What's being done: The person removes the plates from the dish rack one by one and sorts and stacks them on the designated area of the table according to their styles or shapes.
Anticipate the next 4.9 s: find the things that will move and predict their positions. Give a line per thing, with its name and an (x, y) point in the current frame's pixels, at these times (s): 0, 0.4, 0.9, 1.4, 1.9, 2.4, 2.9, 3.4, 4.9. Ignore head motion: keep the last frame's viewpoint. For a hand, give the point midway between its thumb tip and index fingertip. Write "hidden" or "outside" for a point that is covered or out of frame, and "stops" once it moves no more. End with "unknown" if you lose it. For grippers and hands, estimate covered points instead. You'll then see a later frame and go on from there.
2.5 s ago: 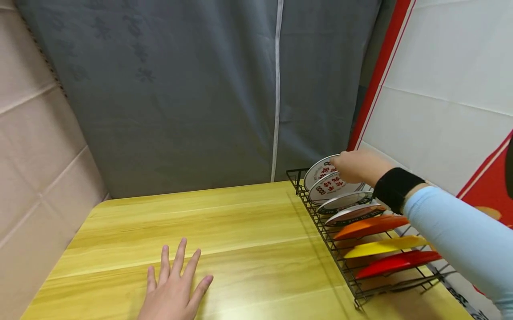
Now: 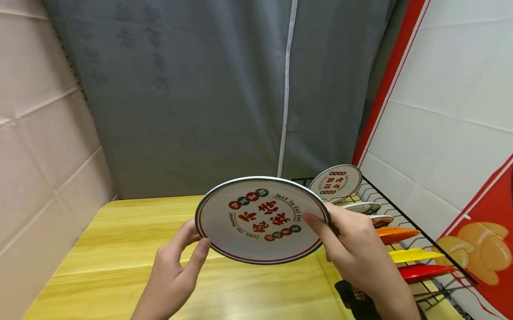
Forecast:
white plate with red Chinese characters: (263, 220) (244, 209) (240, 219) (245, 222) (245, 229) (247, 228) (249, 230) (218, 206) (177, 231)
left hand: (212, 229) (201, 212) (204, 203) (207, 207) (206, 213) (205, 212) (206, 211) (170, 200) (136, 234)
right hand: (304, 218) (283, 215) (283, 207) (288, 205) (288, 210) (286, 207) (287, 209) (286, 208) (290, 206)

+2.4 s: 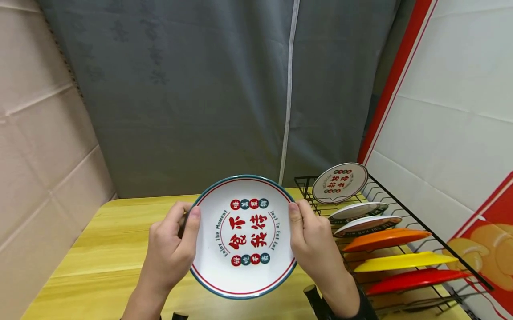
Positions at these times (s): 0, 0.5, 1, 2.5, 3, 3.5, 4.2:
white plate with red Chinese characters: (244, 236) (246, 238) (211, 213) (175, 235) stops
left hand: (202, 216) (202, 215) (166, 203) (135, 236) (139, 249) (127, 232) (171, 215)
right hand: (287, 211) (288, 212) (287, 211) (292, 209) (292, 211) (290, 211) (297, 208)

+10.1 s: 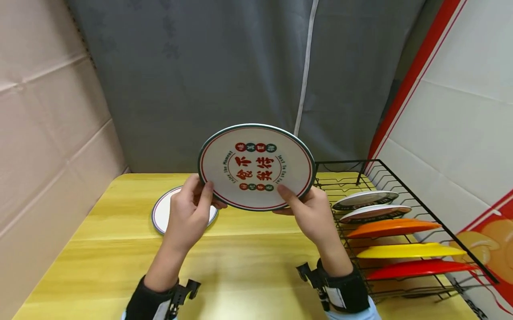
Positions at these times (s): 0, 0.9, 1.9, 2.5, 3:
white plate with red Chinese characters: (256, 167) (194, 161) (193, 201) (189, 207) (189, 212)
left hand: (216, 183) (168, 183) (165, 215) (162, 226) (172, 196)
right hand: (280, 183) (304, 177) (317, 176) (299, 182) (298, 181)

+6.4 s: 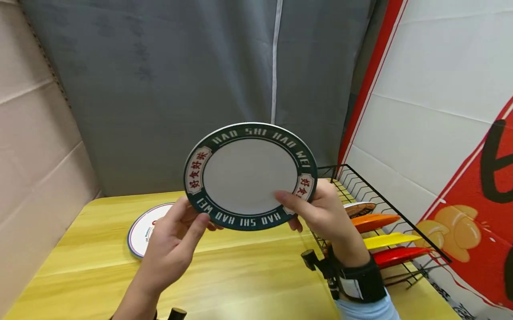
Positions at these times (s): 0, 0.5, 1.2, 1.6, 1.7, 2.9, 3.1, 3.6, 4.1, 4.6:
white plate with green lettered rim: hidden (249, 186) (248, 187) (249, 188) (249, 188) (167, 217) (166, 221) (167, 229) (176, 228) (176, 228)

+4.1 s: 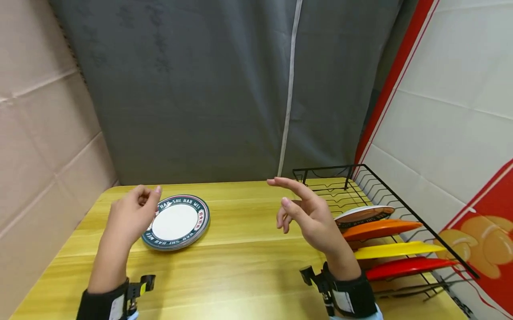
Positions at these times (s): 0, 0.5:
left hand: (159, 197) (202, 208)

